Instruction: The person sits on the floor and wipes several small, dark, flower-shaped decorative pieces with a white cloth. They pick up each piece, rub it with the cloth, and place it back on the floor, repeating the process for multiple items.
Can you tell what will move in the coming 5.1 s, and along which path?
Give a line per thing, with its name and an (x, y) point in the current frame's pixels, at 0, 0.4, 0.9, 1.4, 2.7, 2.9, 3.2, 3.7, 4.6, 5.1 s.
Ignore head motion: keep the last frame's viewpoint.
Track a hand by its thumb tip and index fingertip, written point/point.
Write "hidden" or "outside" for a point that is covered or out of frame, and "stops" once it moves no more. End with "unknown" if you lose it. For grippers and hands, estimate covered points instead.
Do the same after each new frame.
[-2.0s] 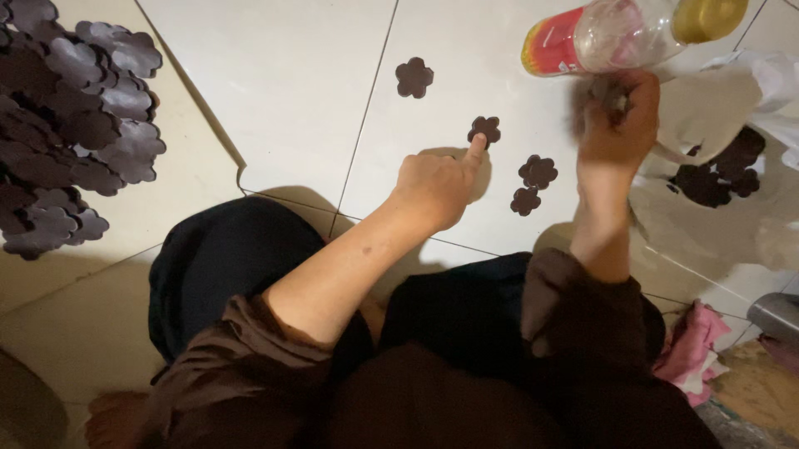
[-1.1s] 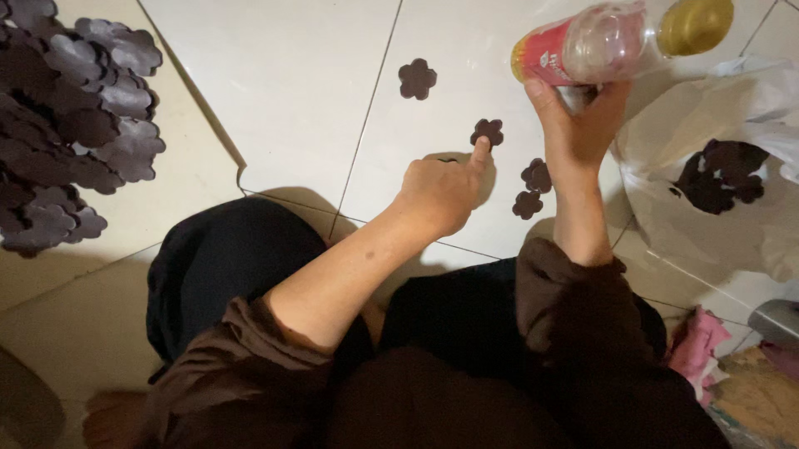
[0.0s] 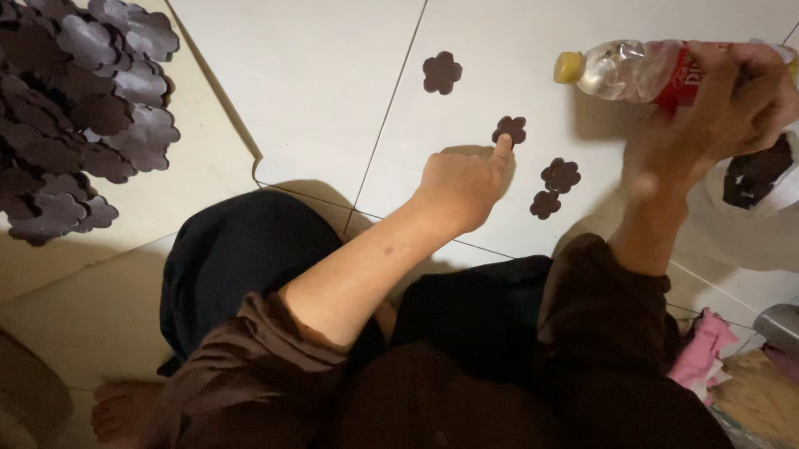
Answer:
clear plastic bottle with red label and yellow cap: (672, 72) (667, 76) (723, 48) (687, 46) (680, 33) stops
small white cloth: hidden hidden hidden hidden (555, 103) (550, 96) (547, 91) (545, 95) (528, 101) (528, 115)
small dark brown flower-shaped piece: (511, 130) (511, 130) (511, 130) (511, 130) (511, 130) (511, 130) (512, 117) stops
left hand: (464, 194)/(499, 137) (470, 190)/(503, 133) (463, 195)/(501, 138) (468, 194)/(502, 134) (465, 197)/(497, 132) (461, 198)/(496, 132) (464, 181)/(500, 121) (465, 177)/(504, 114) (471, 169)/(504, 115) (466, 175)/(504, 112)
right hand: (664, 103)/(687, 66) (663, 107)/(689, 74) (655, 92)/(742, 50) (615, 84)/(714, 40) (560, 97)/(569, 91) (556, 96)/(563, 86) (545, 106)/(554, 85) (550, 103)/(551, 92) (529, 109)/(533, 102) (526, 118)/(537, 113)

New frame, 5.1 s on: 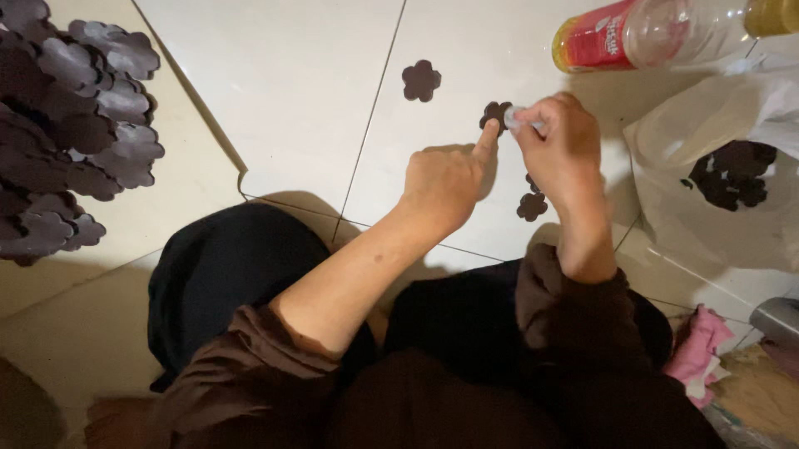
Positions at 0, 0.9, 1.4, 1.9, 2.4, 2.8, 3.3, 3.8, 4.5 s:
small white cloth: (516, 118) (510, 103) (512, 103) (492, 120) (497, 103) (512, 106) (516, 109) (519, 134) (504, 100)
left hand: (457, 180)/(491, 116) (453, 187)/(488, 124) (451, 197)/(484, 130) (453, 196)/(486, 132) (453, 200)/(483, 134) (455, 201)/(486, 133) (456, 202)/(482, 133) (470, 157)/(481, 134) (450, 165)/(480, 102)
right hand: (514, 121)/(524, 116) (514, 110)/(518, 105) (513, 108)/(520, 101) (498, 125)/(496, 114) (500, 110)/(503, 100) (510, 108)/(523, 103) (514, 112)/(524, 110) (517, 136)/(525, 131) (505, 111)/(511, 104)

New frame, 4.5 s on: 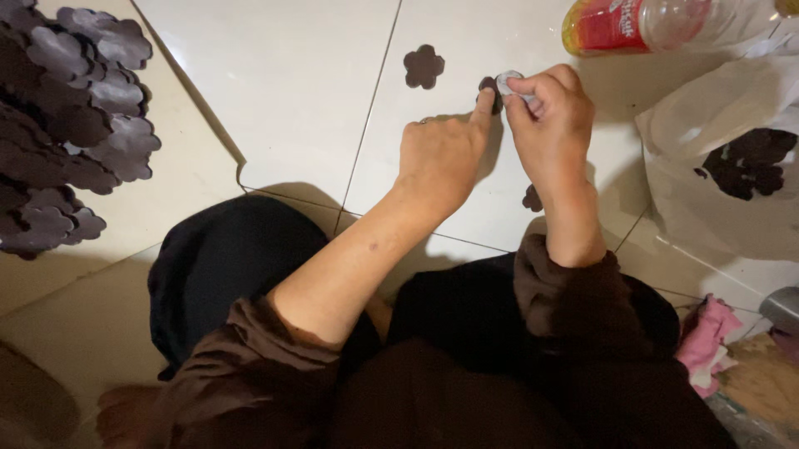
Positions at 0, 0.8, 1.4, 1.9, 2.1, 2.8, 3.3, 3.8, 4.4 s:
small white cloth: (511, 85) (519, 104) (499, 107) (498, 120) (509, 112) (519, 80) (512, 92) (493, 127) (501, 87)
small dark brown flower-shaped piece: (493, 95) (495, 92) (494, 90) (495, 92) (496, 76) stops
left hand: (454, 153)/(486, 87) (462, 135)/(488, 82) (449, 157)/(477, 95) (469, 131)/(469, 112) (472, 115)/(482, 65) (444, 138)/(479, 72) (442, 145)/(476, 74) (448, 141)/(476, 75) (455, 147)/(474, 106)
right hand: (511, 96)/(517, 89) (516, 115)/(520, 104) (498, 110)/(506, 108) (507, 128)/(512, 120) (509, 118)/(516, 115) (513, 94)/(518, 87) (508, 101)/(514, 96) (493, 130)/(494, 123) (499, 101)/(505, 98)

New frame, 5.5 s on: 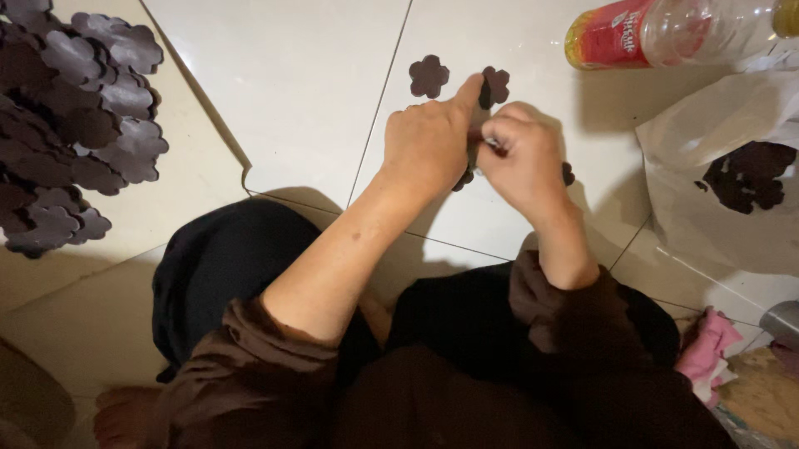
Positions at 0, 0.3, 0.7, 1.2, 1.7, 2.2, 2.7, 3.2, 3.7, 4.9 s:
small white cloth: (484, 133) (496, 98) (494, 133) (502, 113) (500, 110) (500, 120) (498, 129) (511, 116) (510, 116) (502, 115)
small dark brown flower-shaped piece: (493, 86) (496, 87) (500, 89) (500, 89) (497, 89) (499, 90) (499, 89) (492, 96) (494, 100) (491, 120)
left hand: (458, 137)/(471, 72) (462, 130)/(466, 99) (459, 141)/(487, 75) (470, 132)/(485, 74) (454, 140)/(482, 75) (462, 145)/(487, 74) (452, 136)/(484, 74) (458, 143)/(485, 78) (490, 124)/(488, 104) (461, 188)/(481, 135)
right hand: (487, 137)/(486, 131) (494, 106)/(496, 88) (495, 134)/(497, 129) (493, 113)/(500, 111) (497, 110)/(506, 100) (495, 114)/(496, 103) (503, 115)/(509, 107) (513, 103)/(511, 89) (525, 108)/(516, 95) (498, 114)/(505, 108)

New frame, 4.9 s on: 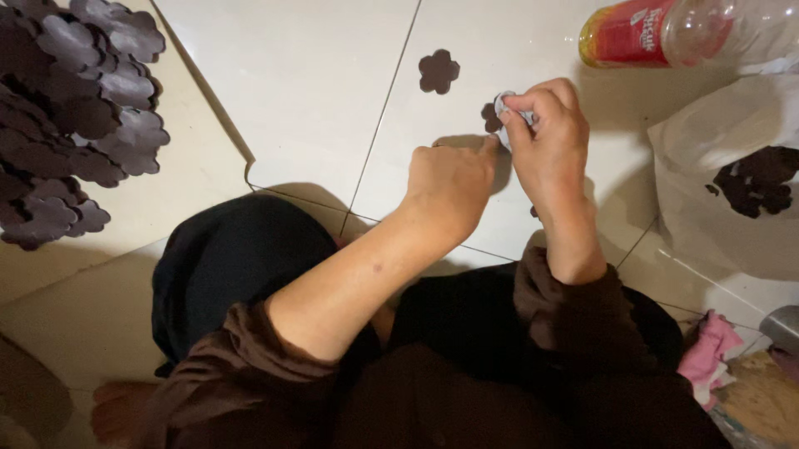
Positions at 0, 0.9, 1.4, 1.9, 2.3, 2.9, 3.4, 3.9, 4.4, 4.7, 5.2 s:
small white cloth: (508, 112) (514, 119) (513, 119) (523, 118) (505, 112) (529, 96) (512, 121) (504, 125) (507, 133) (496, 147) (510, 132)
left hand: (464, 186)/(486, 132) (460, 186)/(484, 128) (455, 183)/(485, 129) (455, 182)/(483, 130) (458, 182)/(484, 128) (465, 173)/(477, 146) (467, 152)/(485, 116) (455, 166)/(483, 116) (453, 163)/(481, 116) (468, 140)/(480, 120) (476, 151)/(479, 124)
right hand: (504, 111)/(511, 105) (506, 122)/(519, 116) (508, 124)/(516, 116) (510, 117)/(518, 112) (498, 109)/(506, 105) (522, 103)/(531, 96) (502, 119)/(511, 111) (500, 118)/(511, 113) (503, 134)/(510, 129) (488, 143)/(497, 138) (509, 122)/(522, 119)

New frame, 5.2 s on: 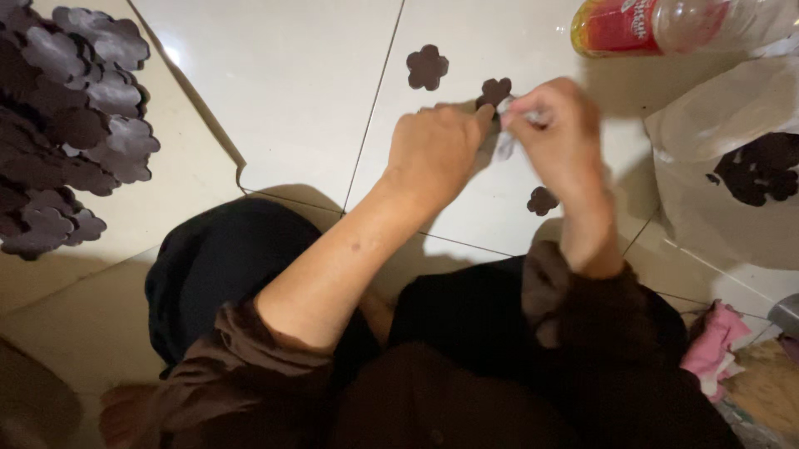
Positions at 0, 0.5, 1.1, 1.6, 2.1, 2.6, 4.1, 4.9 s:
small white cloth: (508, 125) (510, 130) (512, 121) (508, 117) (509, 116) (513, 116) (511, 117) (587, 113)
small dark brown flower-shaped piece: (494, 96) (495, 97) (494, 97) (496, 96) (497, 96) (498, 97) (498, 98) (481, 50)
left hand: (473, 145)/(476, 118) (450, 156)/(486, 105) (454, 155)/(487, 108) (457, 151)/(487, 104) (458, 151)/(489, 104) (456, 157)/(489, 106) (464, 150)/(489, 105) (423, 43)/(434, 16)
right hand: (507, 115)/(519, 111) (514, 115)/(525, 111) (512, 111)/(526, 109) (505, 112)/(517, 112) (508, 112)/(519, 111) (510, 111)/(523, 111) (508, 108)/(519, 104) (604, 99)/(596, 91)

